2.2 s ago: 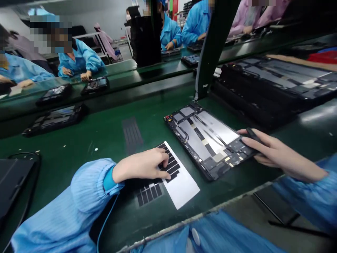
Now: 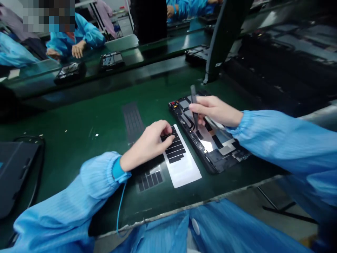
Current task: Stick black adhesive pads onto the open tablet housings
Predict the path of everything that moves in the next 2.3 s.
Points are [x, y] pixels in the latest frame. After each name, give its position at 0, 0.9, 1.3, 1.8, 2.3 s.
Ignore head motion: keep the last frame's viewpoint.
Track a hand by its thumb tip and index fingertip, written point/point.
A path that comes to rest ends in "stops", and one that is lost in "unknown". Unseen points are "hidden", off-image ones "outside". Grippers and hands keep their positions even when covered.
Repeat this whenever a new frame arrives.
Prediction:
black tweezers: [194, 107] [186, 106] [185, 104] [188, 101] [188, 102]
left hand: [171, 137]/[169, 136] [178, 145]/[183, 146] [176, 146]/[184, 149] [175, 144]/[182, 148] [176, 150]/[181, 152]
right hand: [188, 105]/[195, 112] [180, 106]/[185, 112] [179, 108]/[187, 113] [183, 99]/[186, 107] [183, 99]/[185, 107]

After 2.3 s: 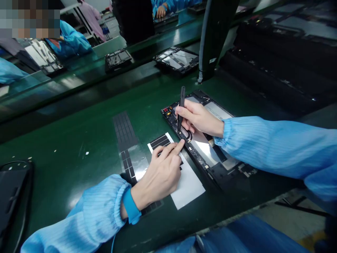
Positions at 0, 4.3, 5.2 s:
black tweezers: [181, 110] [255, 144] [189, 156]
left hand: [172, 166]/[178, 168] [173, 167]/[168, 160] [174, 173]/[170, 160]
right hand: [174, 108]/[179, 115] [255, 123]/[248, 141] [179, 172]/[187, 164]

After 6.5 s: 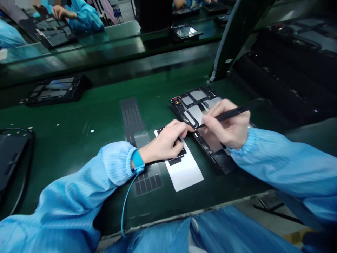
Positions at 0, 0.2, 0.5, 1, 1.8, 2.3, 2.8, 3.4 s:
black tweezers: [224, 116] [236, 101] [176, 160] [172, 163] [193, 104] [193, 100] [193, 100] [197, 98]
left hand: [178, 142]/[187, 142] [183, 141]/[194, 144] [150, 163]/[151, 154] [154, 171]/[153, 155] [187, 142]/[189, 130] [183, 143]/[186, 136] [180, 145]/[190, 147] [184, 149]/[191, 153]
right hand: [203, 120]/[211, 123] [215, 102]/[217, 105] [160, 172]/[163, 171] [159, 173]/[158, 172] [185, 110]/[194, 116] [187, 104]/[190, 111] [187, 105]/[190, 110] [190, 100]/[195, 106]

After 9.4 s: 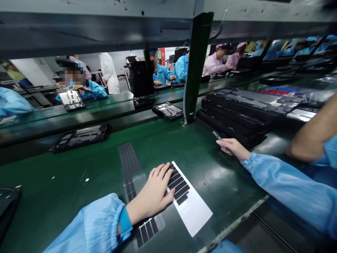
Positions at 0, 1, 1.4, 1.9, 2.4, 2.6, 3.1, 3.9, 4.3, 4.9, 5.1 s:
open black tablet housing: [168, 111] [160, 111] [159, 119] [185, 150] [190, 162] stops
black tweezers: [221, 140] [169, 121] [168, 131] [224, 165] [253, 178] [196, 170] [181, 170] [194, 152] [194, 164] [179, 163] [147, 183]
left hand: [174, 189]/[174, 170] [172, 192]/[180, 176] [165, 188]/[177, 179] [160, 184]/[169, 172] [167, 187]/[167, 184] [167, 189]/[167, 184] [167, 188]/[168, 183] [169, 173]/[170, 170] [170, 176]/[172, 172] [152, 172]/[155, 166] [139, 199]/[138, 187]
right hand: [216, 141]/[226, 148] [166, 114]/[164, 116] [167, 128]/[168, 130] [217, 167]/[230, 173] [246, 157]/[241, 180] [183, 175]/[187, 181] [174, 180]/[175, 178] [182, 156]/[189, 160] [180, 165]/[186, 169] [163, 173]/[162, 168] [141, 198]/[143, 198]

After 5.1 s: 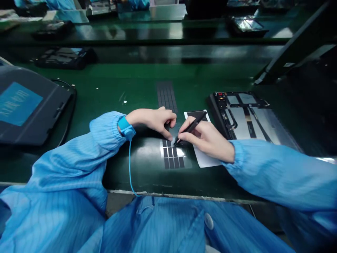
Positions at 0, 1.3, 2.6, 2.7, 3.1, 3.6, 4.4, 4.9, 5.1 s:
open black tablet housing: [250, 123] [250, 123] [250, 123] [250, 123] [250, 123] [267, 139] [241, 61] [170, 44] [171, 43]
black tweezers: [191, 127] [241, 102] [249, 98] [248, 98] [246, 98] [291, 76] [290, 84] [246, 104] [227, 112]
left hand: [171, 137]/[170, 128] [218, 133]/[220, 127] [215, 143]/[219, 149] [218, 145]/[223, 148] [223, 145]/[225, 141] [232, 115]/[215, 121] unknown
right hand: [179, 136]/[180, 138] [229, 101]/[233, 110] [239, 95]/[241, 103] [239, 95]/[240, 103] [239, 95]/[241, 103] [275, 84]/[286, 95] [279, 83]/[277, 96] [240, 105]/[242, 111] [226, 116]/[228, 118]

